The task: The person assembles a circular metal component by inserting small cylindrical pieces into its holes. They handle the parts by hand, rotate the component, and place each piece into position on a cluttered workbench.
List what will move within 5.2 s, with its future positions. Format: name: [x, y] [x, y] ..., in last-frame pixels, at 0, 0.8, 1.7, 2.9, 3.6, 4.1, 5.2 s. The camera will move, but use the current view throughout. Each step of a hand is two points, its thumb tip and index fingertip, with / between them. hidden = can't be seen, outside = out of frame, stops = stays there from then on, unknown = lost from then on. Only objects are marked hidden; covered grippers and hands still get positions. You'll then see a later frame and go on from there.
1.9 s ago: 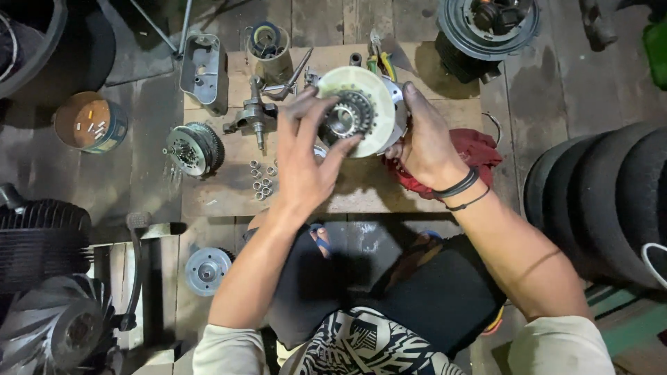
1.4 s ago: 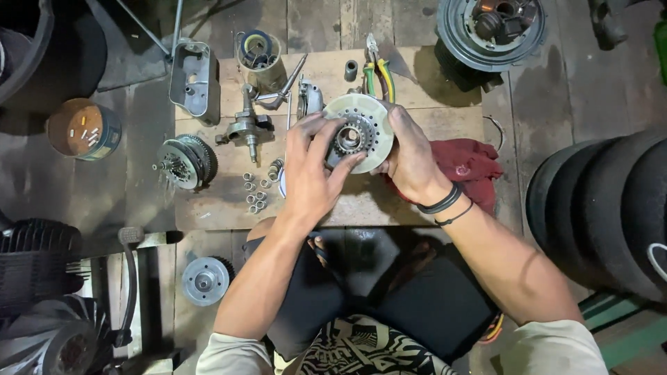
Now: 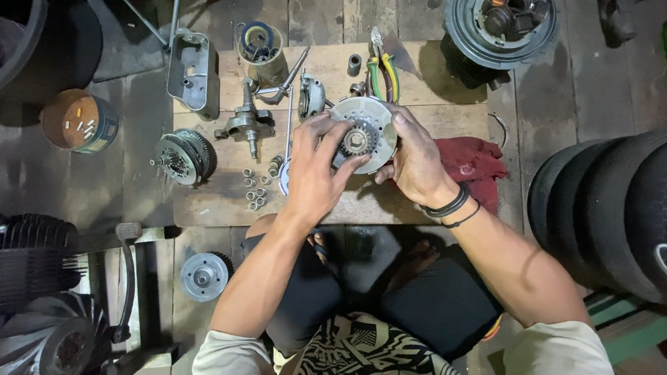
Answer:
toothed clutch gear on pale round plate: [361, 135] [360, 138] [302, 120] [217, 204] stops
perforated steel disc with brass hub: [367, 135] [365, 136] [371, 129] [343, 156] [340, 154] [291, 183] [302, 171]
left hand: [367, 157]/[351, 120] [368, 160]/[350, 125] [304, 136]/[272, 113] [222, 205]/[199, 205] [225, 201]/[203, 196] [201, 189]/[148, 179] [203, 166]/[132, 143]
right hand: [394, 115]/[374, 99] [393, 117]/[375, 100] [413, 107]/[388, 99] [368, 131]/[366, 133] [364, 130]/[362, 134] [301, 155]/[300, 158] [311, 147]/[316, 151]

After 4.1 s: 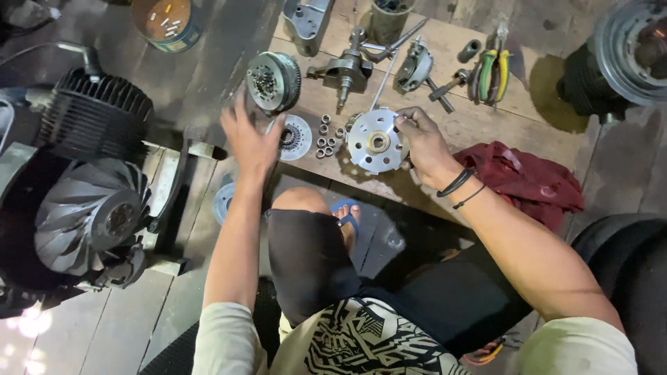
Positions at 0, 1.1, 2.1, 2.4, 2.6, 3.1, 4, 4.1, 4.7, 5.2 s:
perforated steel disc with brass hub: [377, 141] [393, 133] [400, 133] [401, 133] [403, 132] [418, 130] [426, 129] [425, 130] [424, 130] [432, 127]
dark stack of clutch plates: [269, 81] [266, 77] [254, 70] [243, 68] [255, 90] [305, 110] [265, 71] stops
left hand: [286, 116]/[243, 87] [286, 98]/[233, 50] [280, 89]/[230, 47] [274, 80]/[216, 47] [280, 112]/[232, 64] [321, 138]/[293, 82] [286, 82]/[217, 44] [287, 78]/[218, 46] [296, 80]/[221, 47] [289, 81]/[227, 53]
right hand: [400, 116]/[396, 120] [413, 112]/[415, 118] [422, 113]/[422, 121] [421, 115]/[424, 119] [423, 113]/[429, 119] [451, 110]/[448, 110] [451, 110]/[451, 114] [450, 110]/[451, 114] [456, 111]/[452, 110] [459, 111]/[452, 110]

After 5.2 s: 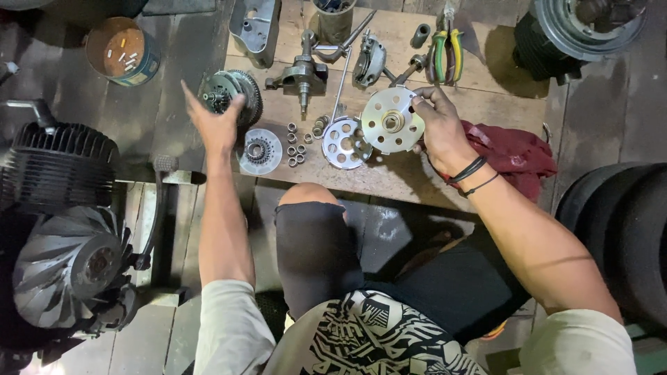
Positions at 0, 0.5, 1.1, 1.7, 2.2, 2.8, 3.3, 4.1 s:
perforated steel disc with brass hub: [393, 120] [396, 120] [410, 122] [424, 115] [458, 100] [460, 107] [467, 106] [433, 108]
silver clutch basket with large round holes: [346, 144] [346, 144] [346, 144] [366, 152] [350, 77] [380, 103] [394, 122] [382, 121]
left hand: [248, 97]/[180, 82] [314, 124]/[314, 113] [327, 127]/[326, 126] [375, 138]/[364, 126] [329, 80]/[332, 68] [356, 108]/[356, 89] [365, 106]/[368, 110] [351, 100]/[354, 99]
right hand: [415, 100]/[408, 100] [422, 98]/[418, 96] [435, 100]/[429, 98] [447, 95]/[447, 95] [490, 80]/[489, 83] [490, 81]/[486, 81] [495, 80]/[494, 79] [468, 86]/[462, 77]

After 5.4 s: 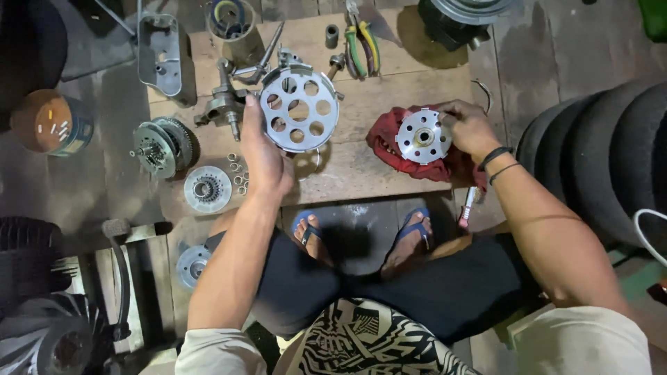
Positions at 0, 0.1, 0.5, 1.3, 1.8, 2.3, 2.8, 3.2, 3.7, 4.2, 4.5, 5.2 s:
perforated steel disc with brass hub: [424, 136] [423, 141] [419, 142] [414, 146] stops
silver clutch basket with large round holes: [298, 109] [302, 111] [260, 122] [134, 193] [158, 178] [168, 173] [171, 170] [193, 152] [339, 119] [353, 124] [340, 124] [210, 142]
small metal spring cup: hidden hidden hidden hidden hidden hidden hidden hidden [380, 100] [371, 110] [357, 110] [214, 122]
left hand: [248, 91]/[269, 86] [253, 90]/[270, 87] [206, 110]/[226, 104] [63, 199]/[108, 181] [95, 182]/[129, 169] [106, 182]/[129, 166] [111, 174]/[135, 160] [132, 152]/[160, 138] [302, 95]/[317, 98] [320, 99]/[338, 108] [303, 101]/[321, 107] [151, 138]/[176, 125]
right hand: [440, 113]/[437, 108] [436, 119]/[435, 114] [434, 117]/[436, 118] [268, 170]/[265, 163] [255, 168]/[251, 157] [260, 171]/[261, 159] [255, 163]/[262, 151] [261, 158]/[267, 153] [372, 101]/[381, 96] [377, 119]/[384, 114] [362, 118]/[374, 116] [272, 148]/[275, 145]

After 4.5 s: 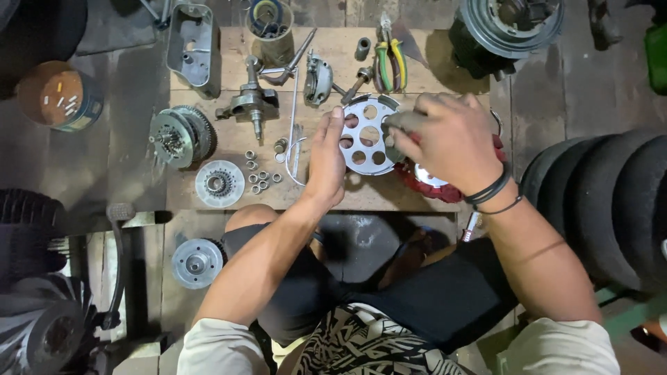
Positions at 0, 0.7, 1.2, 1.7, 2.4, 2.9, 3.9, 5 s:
silver clutch basket with large round holes: [369, 135] [236, 137] [288, 123] [316, 123] [315, 125] [276, 126] [262, 131] [295, 133]
small metal spring cup: [388, 124] [244, 118] [300, 104] [329, 105] [327, 107] [288, 106] [271, 111] [307, 116]
small metal spring cup: hidden hidden [342, 95] [340, 123] [341, 126] [300, 124] [283, 128] hidden
small metal spring cup: hidden hidden hidden hidden hidden hidden [311, 112] [308, 153]
left hand: [338, 108]/[352, 116] [182, 127]/[203, 115] [242, 106]/[255, 103] [278, 101]/[296, 107] [274, 102]/[291, 112] [228, 108]/[250, 110] [210, 118]/[226, 110] [255, 116]/[273, 116]
right hand: [392, 132]/[404, 132] [287, 150]/[290, 147] [344, 93]/[342, 87] [348, 127]/[346, 123] [346, 134]/[353, 129] [349, 100]/[345, 94] [310, 105]/[310, 102] [311, 153]/[318, 146]

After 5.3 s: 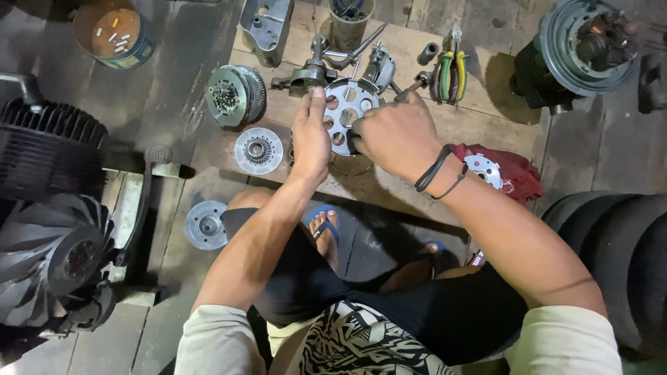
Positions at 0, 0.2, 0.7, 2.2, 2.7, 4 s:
silver clutch basket with large round holes: [349, 117] [341, 116] [295, 96] [349, 104] [375, 127] [272, 124]
small metal spring cup: [366, 104] [358, 103] [305, 75] [364, 89] [382, 106] [285, 107]
small metal spring cup: hidden hidden [317, 92] [370, 108] hidden [294, 125]
small metal spring cup: [355, 138] [348, 136] [313, 112] [360, 126] hidden [286, 142]
small metal spring cup: hidden hidden hidden [420, 68] [362, 143] [267, 147]
left hand: [323, 90]/[336, 101] [312, 90]/[326, 100] [250, 67]/[250, 78] [312, 80]/[318, 79] [344, 97]/[355, 109] [228, 102]/[238, 102]
right hand: [356, 146]/[371, 140] [353, 141]/[355, 135] [331, 159]/[332, 145] [420, 69]/[420, 58] [372, 153]/[371, 136] [326, 132]/[329, 122]

